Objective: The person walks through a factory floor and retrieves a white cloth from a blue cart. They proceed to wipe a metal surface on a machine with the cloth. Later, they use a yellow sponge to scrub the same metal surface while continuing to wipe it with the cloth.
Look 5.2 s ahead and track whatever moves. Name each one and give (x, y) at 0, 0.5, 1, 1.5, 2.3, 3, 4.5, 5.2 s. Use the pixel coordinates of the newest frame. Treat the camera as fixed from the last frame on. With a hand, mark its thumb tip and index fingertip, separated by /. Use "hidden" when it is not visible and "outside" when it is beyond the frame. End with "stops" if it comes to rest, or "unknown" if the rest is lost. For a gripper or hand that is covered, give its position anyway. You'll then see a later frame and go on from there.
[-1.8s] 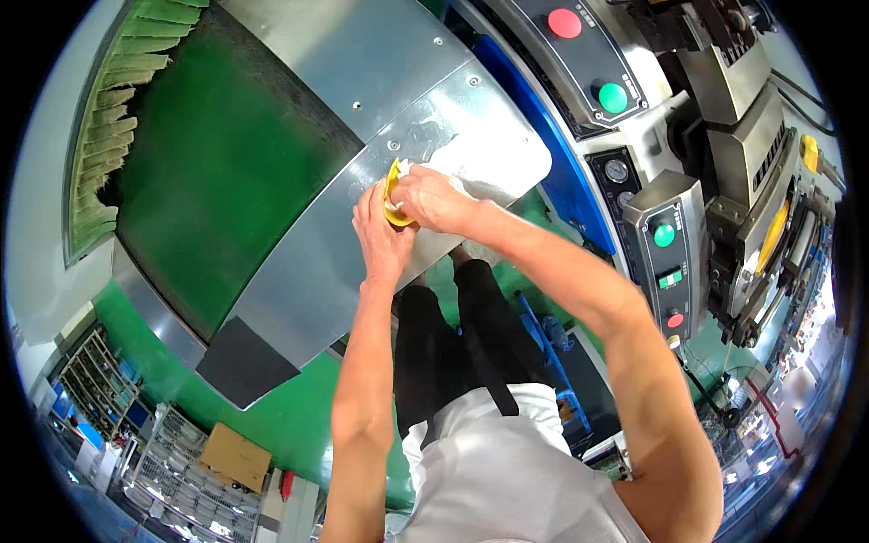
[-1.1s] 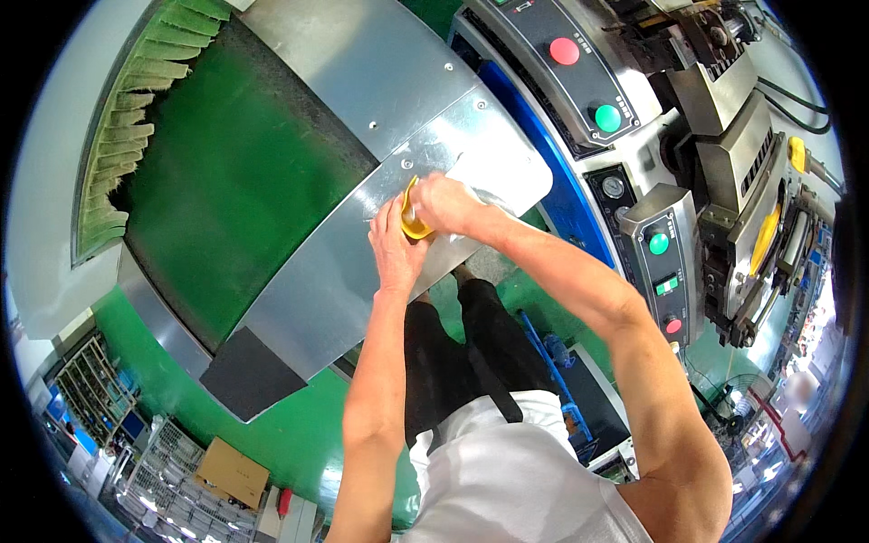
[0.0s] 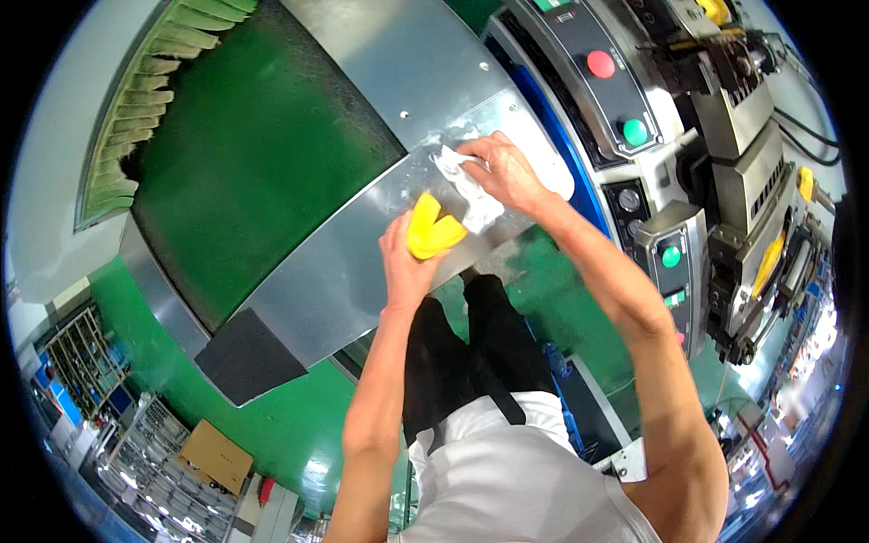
yellow U-shaped molded piece: (430, 231) (419, 237) (433, 229) (425, 241) (417, 232) (423, 208) (372, 288) (369, 291)
yellow U-shaped molded piece: hidden hidden hidden hidden hidden hidden (742, 35) (734, 6)
white cloth: (468, 190) (455, 177) (448, 172) (450, 192) (450, 185) (454, 186) (457, 196) (457, 196)
left hand: (447, 252)/(412, 212) (444, 244)/(413, 213) (453, 242)/(421, 211) (438, 261)/(405, 222) (440, 245)/(411, 214) (431, 241)/(413, 207) (331, 287)/(343, 283) (343, 306)/(332, 294)
right hand: (467, 169)/(462, 157) (427, 207)/(432, 205) (437, 211)/(441, 211) (463, 200)/(464, 196) (426, 224)/(425, 214) (425, 248)/(427, 243) (711, 25)/(712, 25) (739, 13)/(748, 24)

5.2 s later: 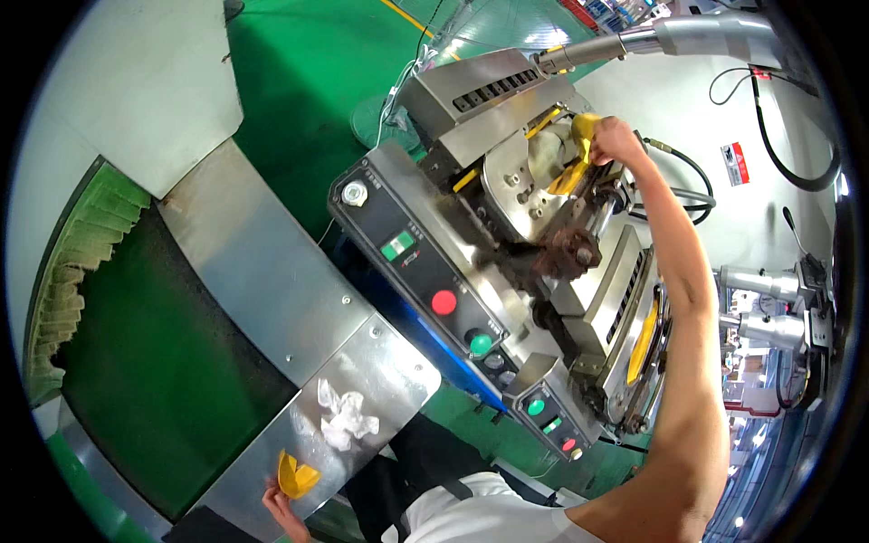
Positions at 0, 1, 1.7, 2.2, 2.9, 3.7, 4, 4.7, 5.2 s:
yellow U-shaped molded piece: (295, 478) (254, 502) stops
yellow U-shaped molded piece: (585, 132) (279, 455) (305, 450) (313, 437) (315, 426) (310, 427) (311, 420) (314, 427) (316, 430)
white cloth: (345, 417) (345, 417) (336, 409) (318, 407) (318, 432) (326, 440) (313, 435) (329, 435) (341, 414)
left hand: (279, 494)/(265, 484) (291, 483)/(252, 453) (314, 463)/(287, 432) (327, 437)/(310, 416) (329, 441)/(307, 417) (329, 441)/(306, 413) (322, 439)/(304, 414) (332, 440)/(313, 411) (335, 445)/(304, 419)
right hand: (590, 138)/(599, 144) (318, 466)/(300, 459) (347, 420)/(339, 401) (320, 425)/(320, 415) (318, 436)/(316, 422) (332, 438)/(321, 434) (313, 444)/(307, 434) (339, 436)/(327, 432) (326, 431)/(324, 413)

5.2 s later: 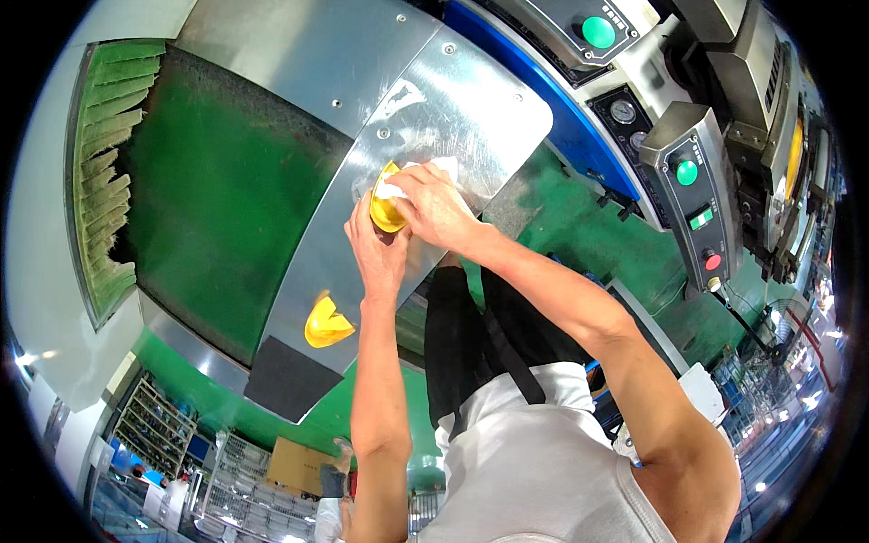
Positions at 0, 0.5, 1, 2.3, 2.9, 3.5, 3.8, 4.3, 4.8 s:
yellow U-shaped molded piece: (386, 206) (377, 206) (386, 188) (399, 196) (388, 225) (374, 243) (380, 232) (383, 232) (392, 233)
white cloth: (414, 176) (397, 168) (421, 176) (415, 190) (403, 179) (429, 119) (413, 69) (371, 199) (373, 189)
left hand: (413, 226)/(369, 194) (410, 221)/(372, 194) (405, 214)/(373, 189) (420, 219)/(380, 177) (412, 244)/(357, 216) (395, 259)/(346, 241) (397, 251)/(354, 218) (386, 243)/(368, 210) (400, 243)/(380, 215)
right hand: (397, 204)/(392, 179) (380, 196)/(386, 172) (389, 218)/(392, 215) (435, 206)/(429, 200) (410, 171)/(409, 158) (424, 105)/(422, 95) (413, 77)/(408, 65) (379, 209)/(371, 199) (381, 204)/(379, 191)

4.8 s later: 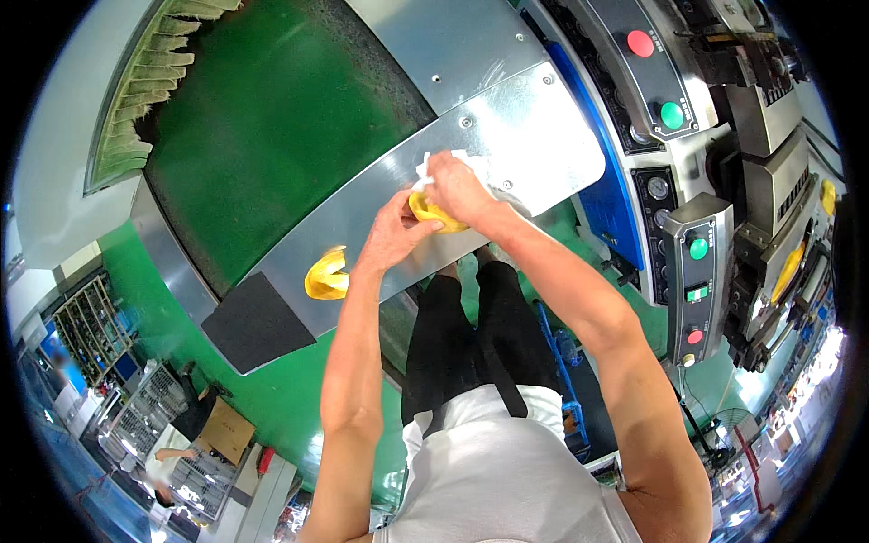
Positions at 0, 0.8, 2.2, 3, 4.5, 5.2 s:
yellow U-shaped molded piece: (432, 214) (428, 183) (428, 199) (422, 197) (428, 191) (434, 188)
white cloth: (429, 170) (447, 184) (449, 169) (453, 178) (440, 176) (440, 150)
left hand: (437, 226)/(426, 195) (437, 220)/(420, 183) (446, 220)/(423, 182) (437, 223)/(421, 180) (439, 214)/(419, 172) (457, 209)/(424, 170)
right hand: (431, 185)/(434, 174) (432, 209)/(428, 199) (435, 197)/(435, 194) (446, 226)/(431, 216) (437, 196)/(435, 191) (444, 164)/(448, 157)

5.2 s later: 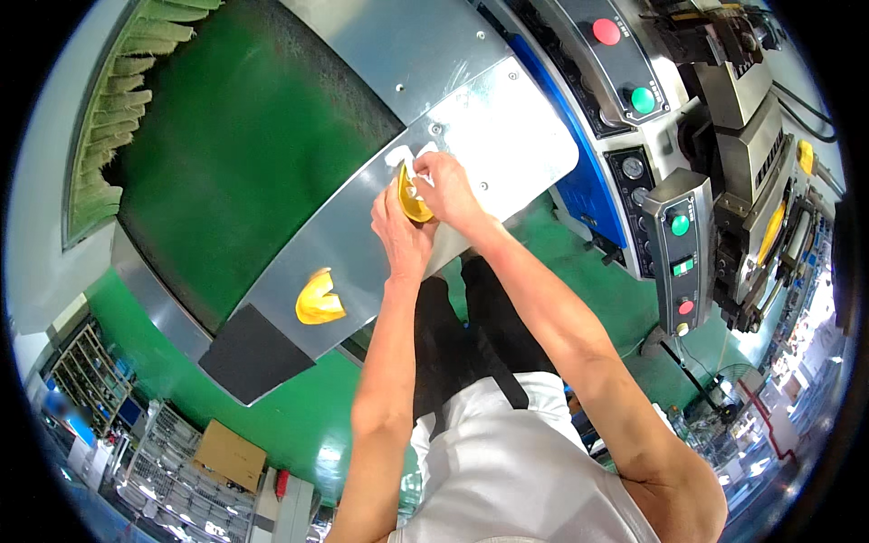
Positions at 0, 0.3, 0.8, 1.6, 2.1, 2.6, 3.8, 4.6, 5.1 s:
white cloth: (411, 159) (398, 146) (409, 152) (427, 210) (419, 171) (444, 176) (436, 177) (444, 168) (448, 159)
left hand: (436, 216)/(398, 182) (434, 214)/(401, 180) (430, 210)/(401, 178) (434, 216)/(404, 173) (426, 219)/(396, 175) (437, 219)/(402, 171) (431, 215)/(411, 167) stops
right hand: (416, 172)/(421, 165) (412, 153)/(415, 149) (411, 176)/(410, 167) (432, 211)/(430, 208) (426, 205)/(417, 198) (465, 206)/(455, 198) (432, 199)/(433, 195) (438, 212)/(436, 205) (458, 209)/(444, 205)

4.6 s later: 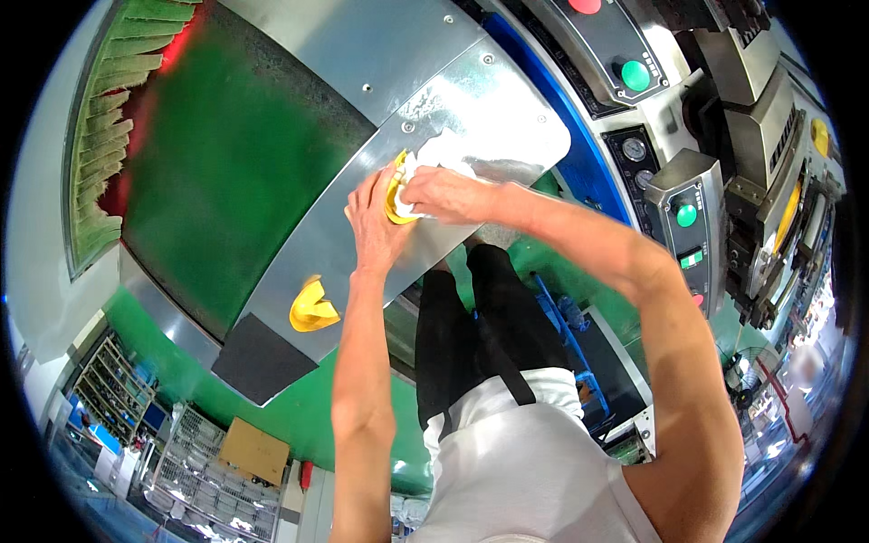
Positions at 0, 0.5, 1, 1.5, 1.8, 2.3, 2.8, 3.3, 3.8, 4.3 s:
yellow U-shaped molded piece: (395, 195) (396, 195) (399, 195) (387, 188) (382, 188) (383, 196) (396, 193) (400, 197) (383, 226) (358, 240)
white cloth: (424, 166) (429, 155) (440, 149) (445, 151) (445, 151) (442, 152) (441, 147) (436, 156) (449, 137) (405, 144)
left hand: (418, 215)/(393, 165) (416, 219)/(393, 166) (415, 216)/(395, 163) (411, 218)/(384, 169) (411, 211)/(379, 169) (408, 211)/(380, 172) (421, 217)/(385, 171) (420, 222)/(387, 174) (398, 249)/(358, 210) (377, 258)/(333, 223)
right hand: (420, 213)/(419, 206) (444, 207)/(429, 204) (442, 206)/(433, 202) (396, 207)/(398, 203) (389, 187)/(395, 179) (395, 188)/(400, 182) (424, 196)/(417, 190) (441, 192)/(432, 186) (466, 149)/(469, 112) (441, 187)/(410, 138)

